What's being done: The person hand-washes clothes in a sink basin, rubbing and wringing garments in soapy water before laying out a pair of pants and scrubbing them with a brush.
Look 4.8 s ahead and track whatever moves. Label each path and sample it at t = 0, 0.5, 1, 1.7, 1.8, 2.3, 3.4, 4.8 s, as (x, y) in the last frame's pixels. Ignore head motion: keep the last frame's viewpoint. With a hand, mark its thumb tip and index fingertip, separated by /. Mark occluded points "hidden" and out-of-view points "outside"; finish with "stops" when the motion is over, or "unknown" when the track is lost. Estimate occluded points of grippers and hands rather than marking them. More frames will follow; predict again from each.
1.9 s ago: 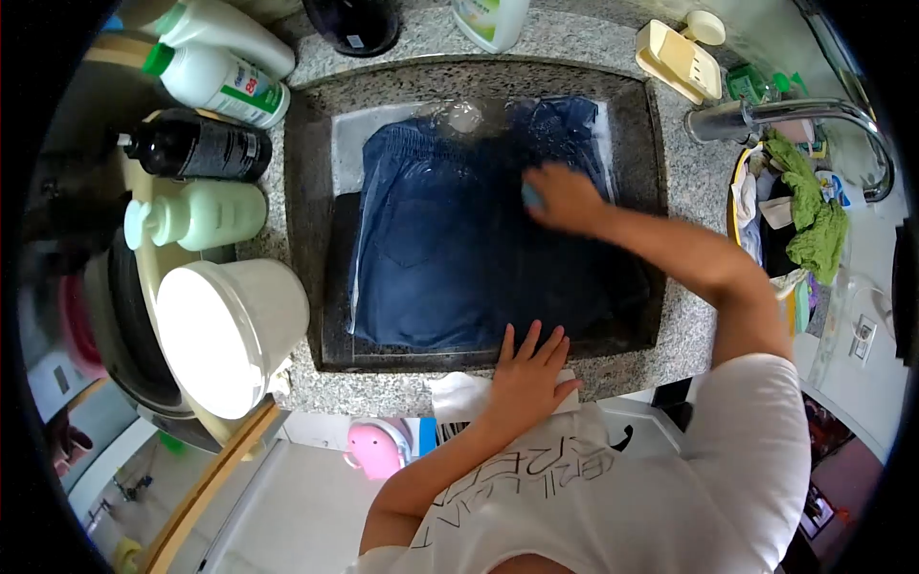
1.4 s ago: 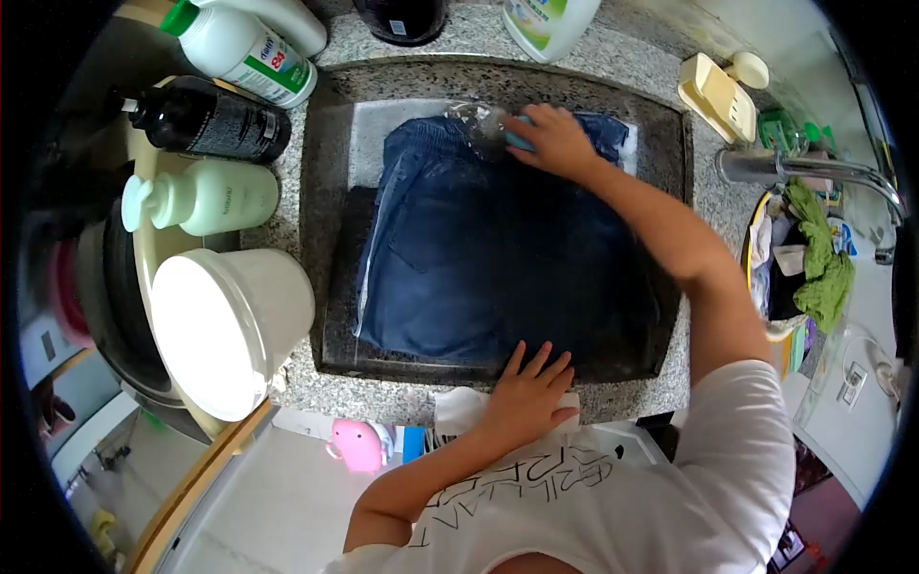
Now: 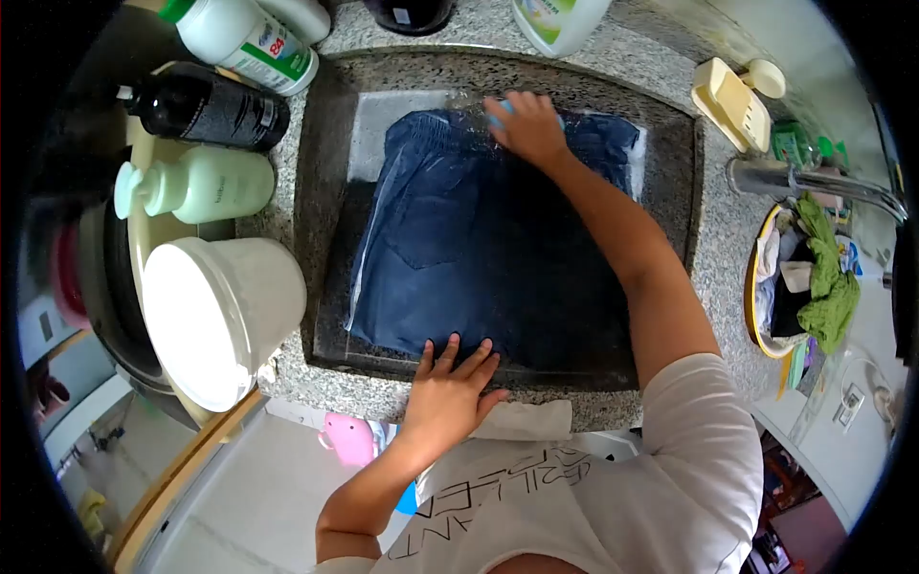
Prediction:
light blue scrub brush: (523, 118) (420, 290) (502, 163) (393, 267) (375, 291) (417, 182) (537, 263) (554, 292)
navy blue pants with side stripes: (495, 241) (496, 244) (498, 244) (493, 247) (495, 244) (491, 253) (472, 249) (477, 240)
left hand: (504, 394)/(491, 357) (405, 369)/(396, 341) (399, 363)/(397, 341) (375, 357)/(371, 337) (373, 356)/(371, 340) (372, 355)/(373, 346) (570, 402)/(550, 362) (618, 400)/(597, 351)
right hand: (498, 136)/(487, 110) (426, 283)/(417, 262) (471, 184)/(464, 162) (391, 282)/(368, 238) (377, 296)/(349, 268) (412, 209)/(391, 184) (529, 279)/(516, 235) (547, 287)/(532, 251)

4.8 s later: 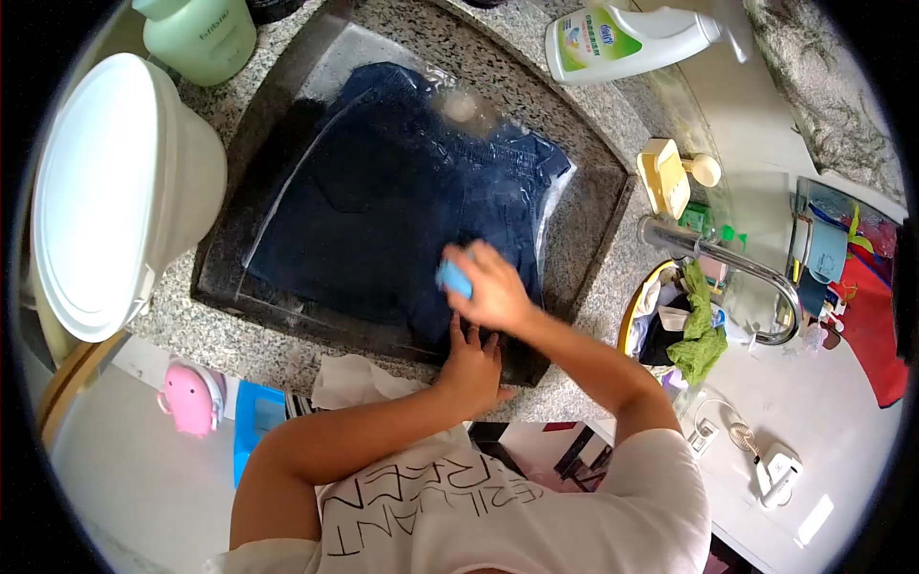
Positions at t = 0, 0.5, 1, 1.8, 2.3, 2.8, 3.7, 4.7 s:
light blue scrub brush: (462, 280) (524, 206) (618, 106) (638, 116) stops
navy blue pants with side stripes: (409, 208) (414, 212) (443, 214) (433, 214) (447, 233) (636, 341) (559, 314) (463, 258)
left hand: (508, 393)/(490, 345) (500, 391)/(491, 349) (482, 272)/(481, 258) (397, 100)/(397, 70) (415, 117)/(393, 102) unknown
right hand: (460, 273)/(458, 235) (497, 209)/(501, 175) (611, 109)/(636, 85) (521, 173)/(538, 161) (540, 189)/(556, 181) (788, 253)/(796, 248) (672, 289)/(689, 292) (510, 377)/(516, 367)

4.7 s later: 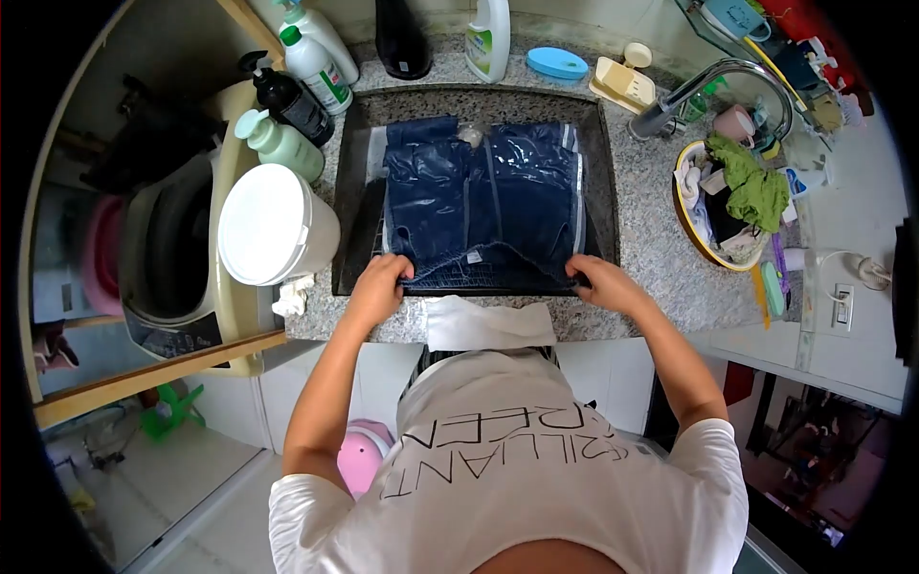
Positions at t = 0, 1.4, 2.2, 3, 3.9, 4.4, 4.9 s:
light blue scrub brush: (557, 63) (557, 63) (550, 62) (474, 140) (522, 255) (555, 204) (557, 233)
navy blue pants with side stripes: (484, 205) (482, 212) (482, 197) (456, 201) stops
left hand: (398, 288)/(405, 275) (433, 237)/(400, 220) (512, 265)/(506, 237) (554, 299)/(552, 267) (552, 311)/(541, 277) (531, 228)/(528, 218) (534, 290)/(528, 265)
right hand: (576, 284)/(575, 272) (543, 218)/(560, 203) (547, 62)/(545, 38) (465, 148)/(450, 130) (511, 245)/(490, 225) (539, 206)/(531, 179) (541, 230)/(531, 204)

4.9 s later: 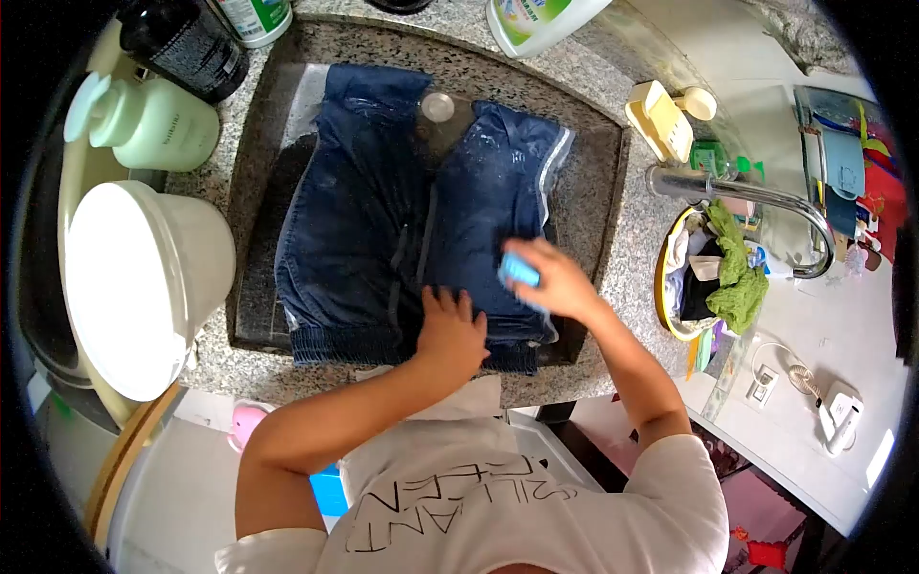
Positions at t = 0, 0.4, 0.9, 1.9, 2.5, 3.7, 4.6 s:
light blue scrub brush: (526, 277) (501, 198) (495, 160) (460, 243) (459, 163) (515, 210) (431, 124)
navy blue pants with side stripes: (416, 222) (413, 223) (408, 224) (399, 218) (400, 230) (412, 223) (396, 234)
left hand: (490, 354)/(484, 315) (518, 384)/(501, 331) (515, 388)/(498, 330) (513, 390)/(499, 333) (509, 383)/(498, 331) (488, 253)/(482, 221) (503, 352)/(488, 309)
right hand: (514, 283)/(510, 245) (494, 215)/(488, 186) (480, 186)/(473, 156) (448, 251)/(432, 210) (447, 185)/(441, 158) (505, 220)/(512, 189) (423, 137)/(416, 109)

